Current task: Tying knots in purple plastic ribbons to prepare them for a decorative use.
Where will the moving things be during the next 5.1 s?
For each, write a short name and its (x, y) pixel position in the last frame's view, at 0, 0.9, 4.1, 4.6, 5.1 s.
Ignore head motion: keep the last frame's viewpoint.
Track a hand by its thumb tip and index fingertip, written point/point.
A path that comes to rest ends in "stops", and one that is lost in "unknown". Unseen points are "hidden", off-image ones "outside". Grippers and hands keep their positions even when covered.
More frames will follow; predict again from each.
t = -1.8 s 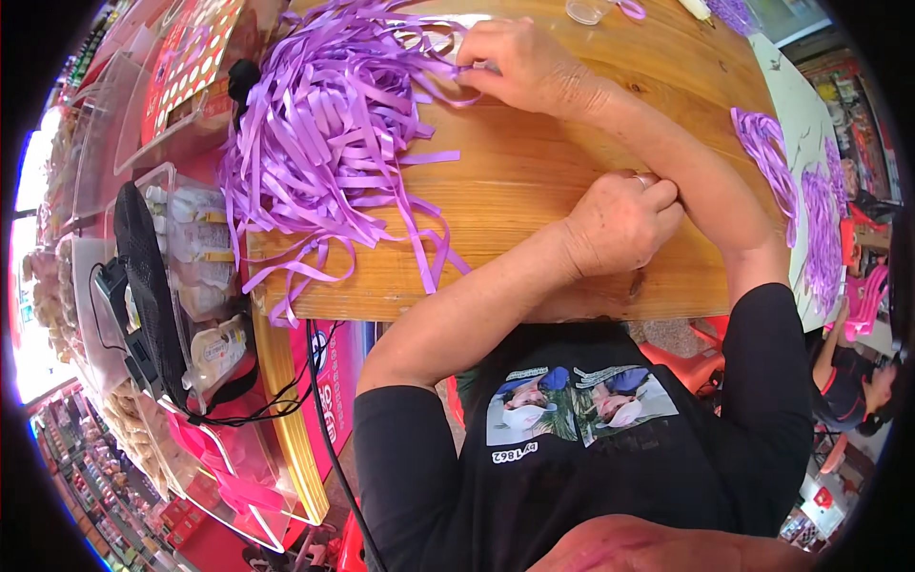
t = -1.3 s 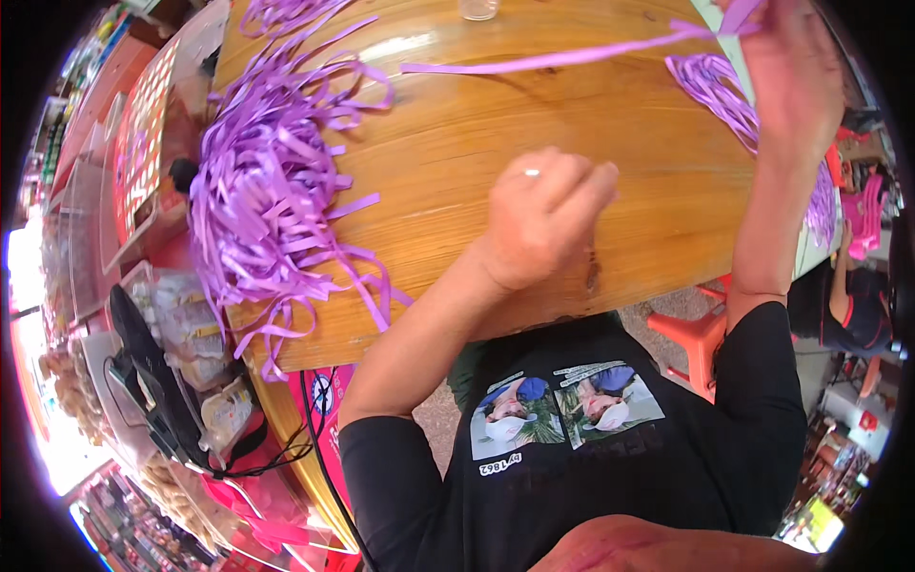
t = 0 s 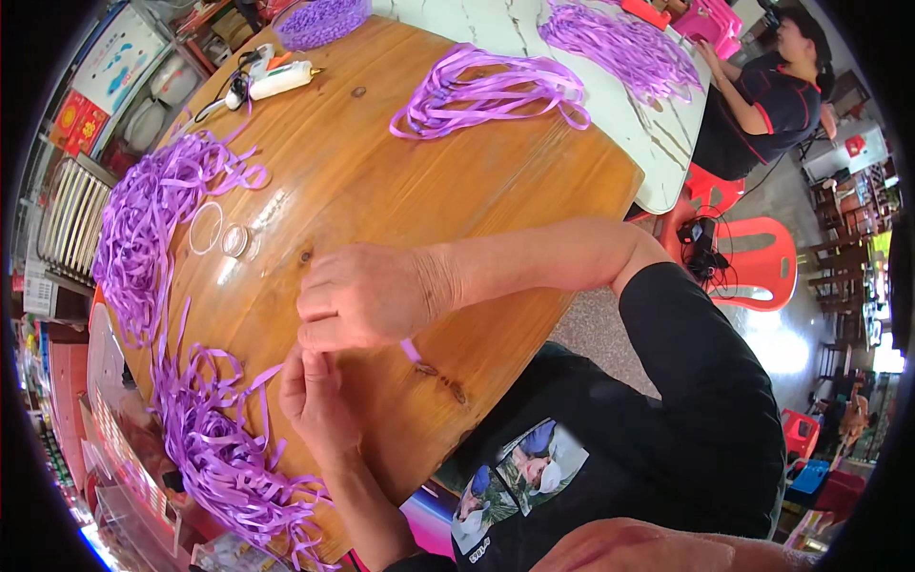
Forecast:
purple ribbon with beads: (410, 349) (319, 318) (214, 541) hidden outside
right hand: (333, 346)/(327, 335) (348, 303)/(334, 296) unknown

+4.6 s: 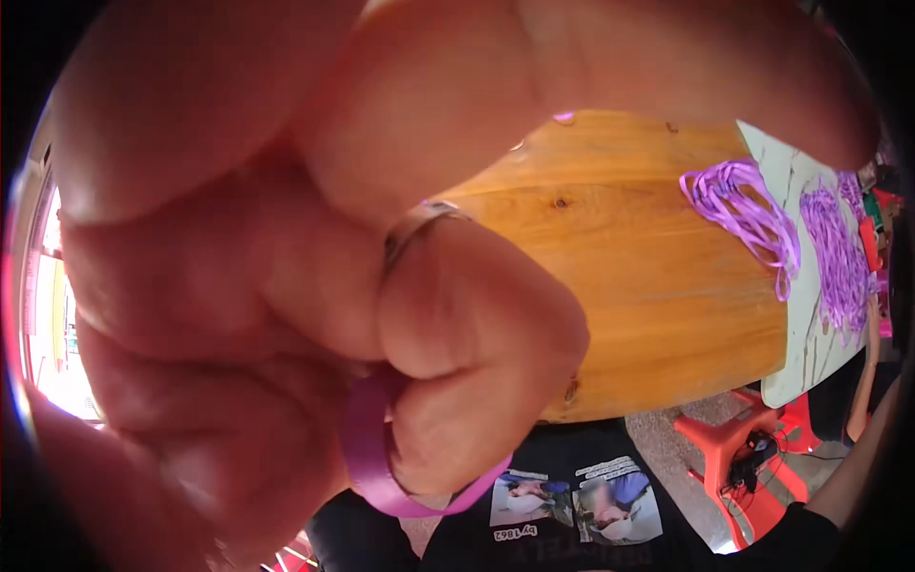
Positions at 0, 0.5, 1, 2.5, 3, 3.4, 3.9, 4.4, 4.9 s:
purple ribbon with beads: (383, 479) (449, 422) (545, 296) (556, 292) (564, 296) stops
left hand: (237, 365)/(325, 259) (398, 205)/(506, 169) (529, 229)/(526, 206) (546, 283)/(547, 276) (553, 284)/(553, 275) (558, 287)/(559, 274) (561, 291)/(558, 282) stops
right hand: (876, 238)/(886, 211) (840, 281)/(861, 209) (558, 317)/(543, 266) (582, 290)/(569, 268) (579, 312)/(565, 299) (576, 288)/(561, 270) (571, 291)/(563, 269) (578, 293)/(563, 272) (581, 293)/(570, 270)

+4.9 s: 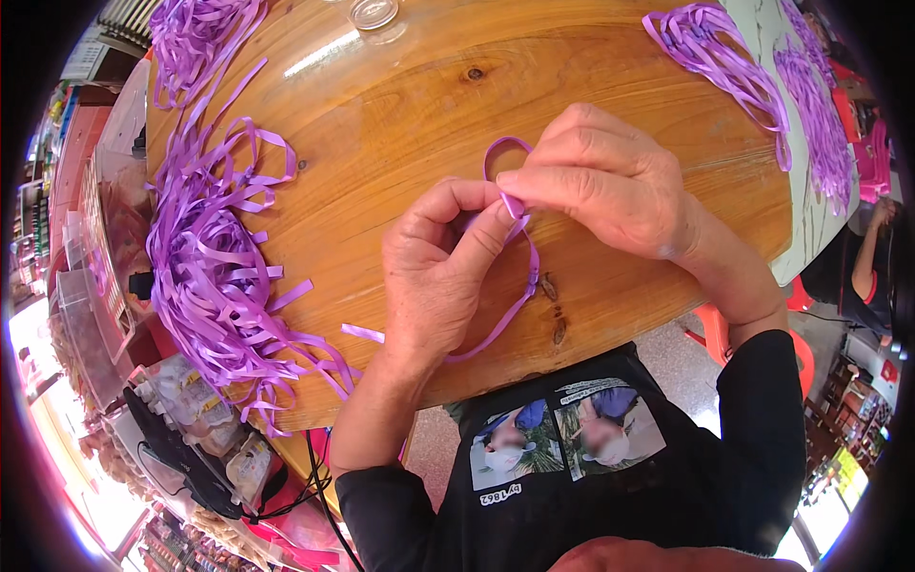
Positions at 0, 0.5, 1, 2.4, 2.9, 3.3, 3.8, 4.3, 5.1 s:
purple ribbon with beads: (519, 226) (519, 224) (527, 242) (526, 240) (528, 234) (521, 236) (524, 248) (516, 239) (467, 314)
left hand: (509, 204)/(509, 198) (503, 203)/(497, 198) (494, 209)/(499, 197) (513, 222)/(511, 205) (512, 226)/(508, 206) (491, 221)/(491, 205) (503, 227)/(502, 215) (449, 211)/(449, 203) (92, 424)/(99, 413)
right hand: (543, 205)/(518, 177) (533, 212)/(530, 189) (530, 197)/(525, 194) (546, 209)/(545, 202) (548, 202)/(546, 194) (553, 185)/(540, 169) (553, 235)/(531, 195) (542, 193)/(522, 154) (630, 246)/(597, 211)

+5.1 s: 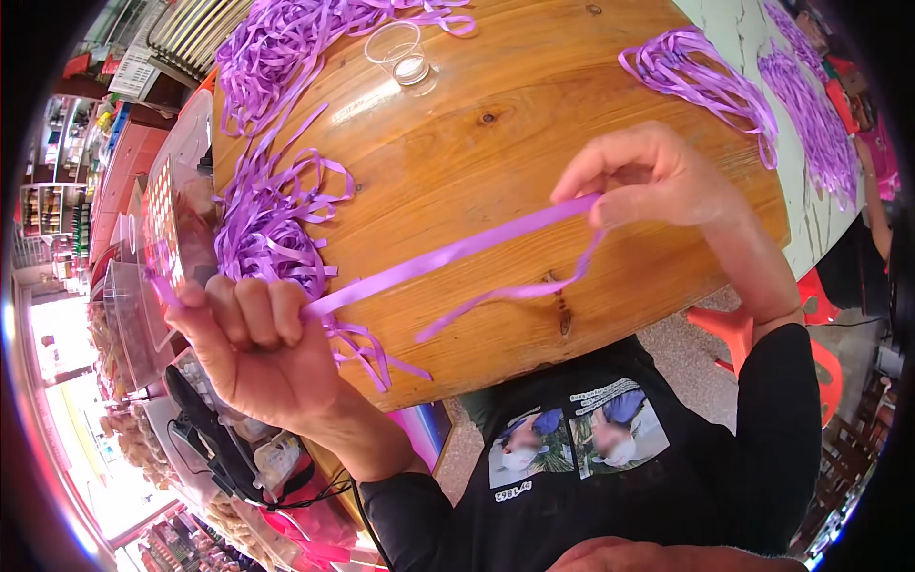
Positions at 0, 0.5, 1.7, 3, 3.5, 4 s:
purple ribbon with beads: (465, 247) (463, 230) (554, 194) (552, 200) (548, 189) (548, 198)
left hand: (167, 322)/(186, 304) (283, 254)/(222, 252) (542, 205)/(541, 202) (538, 201)/(535, 187) (553, 209)/(549, 193) (550, 209)/(549, 202)
right hand: (595, 225)/(569, 204) (597, 172)/(579, 171) (580, 184)/(568, 161) (572, 213)/(553, 202) (571, 203)/(554, 183) (568, 209)/(550, 182)

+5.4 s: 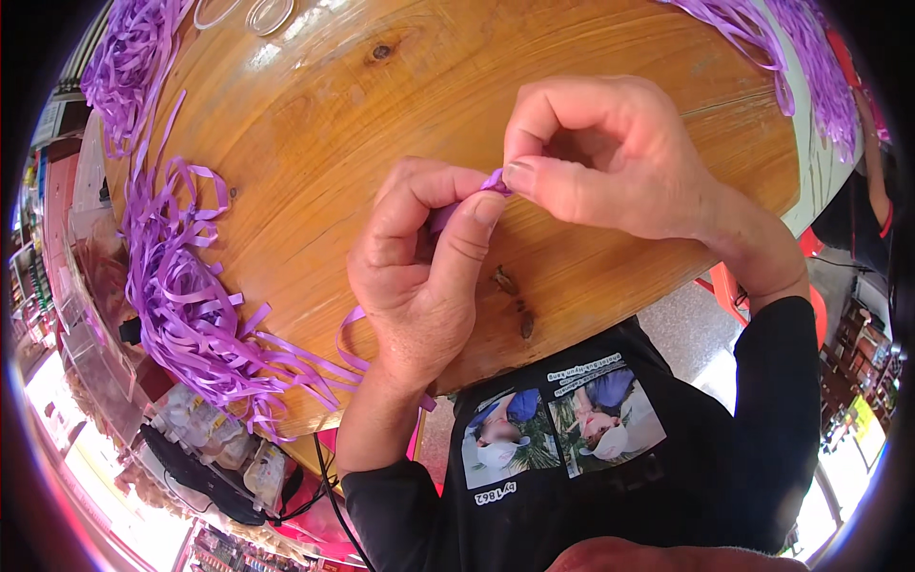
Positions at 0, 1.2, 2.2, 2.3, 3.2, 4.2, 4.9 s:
purple ribbon with beads: (493, 183) (504, 179) (449, 240) (517, 211) (499, 202) (519, 135) (409, 333)
left hand: (490, 199)/(486, 193) (505, 204)/(504, 188) (495, 207)/(495, 193) (498, 215)/(499, 204) (476, 213)/(475, 210) (415, 285)/(402, 254) (331, 384)/(325, 371)
right hand: (523, 181)/(526, 178) (542, 179)/(539, 172) (546, 220)/(497, 179) (554, 219)/(520, 184) (535, 224)/(501, 169) (695, 11)/outside (604, 231)/(581, 218)

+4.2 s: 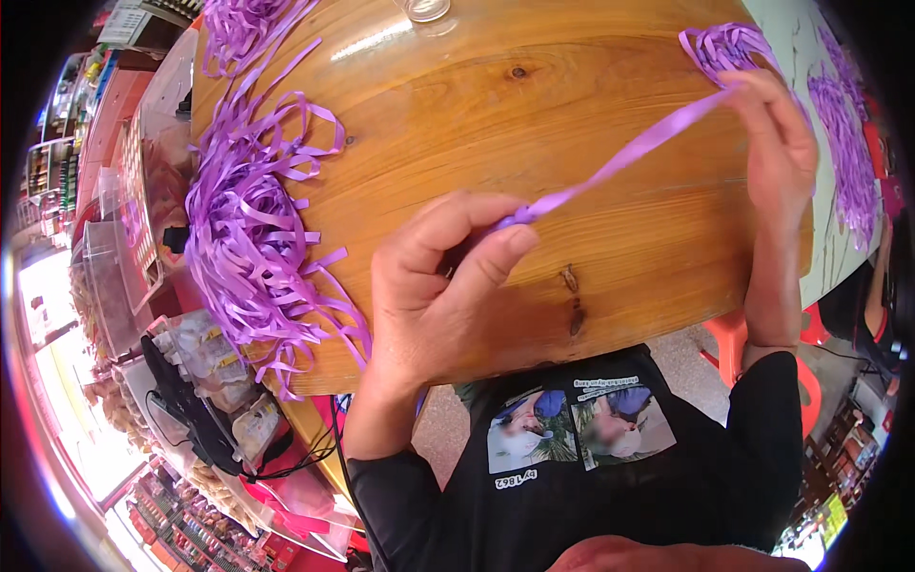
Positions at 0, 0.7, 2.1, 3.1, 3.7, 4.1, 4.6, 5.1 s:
purple ribbon with beads: (622, 160) (527, 270) (508, 205) (469, 282) (494, 268) (503, 247) (511, 252) (502, 243)
left hand: (533, 241)/(526, 217) (420, 316)/(422, 301) (199, 337)/(212, 324) (400, 292)/(415, 256) (470, 279)/(462, 247) (507, 278)/(475, 236) (510, 267)/(494, 243) (499, 257)/(487, 234)
right hand: (744, 101)/(731, 69) (670, 228)/(664, 208) (814, 103)/(801, 73) (513, 265)/(482, 238) (521, 277)/(498, 255) (535, 243)/(515, 232) (540, 245)/(521, 233) (536, 256)/(510, 217)

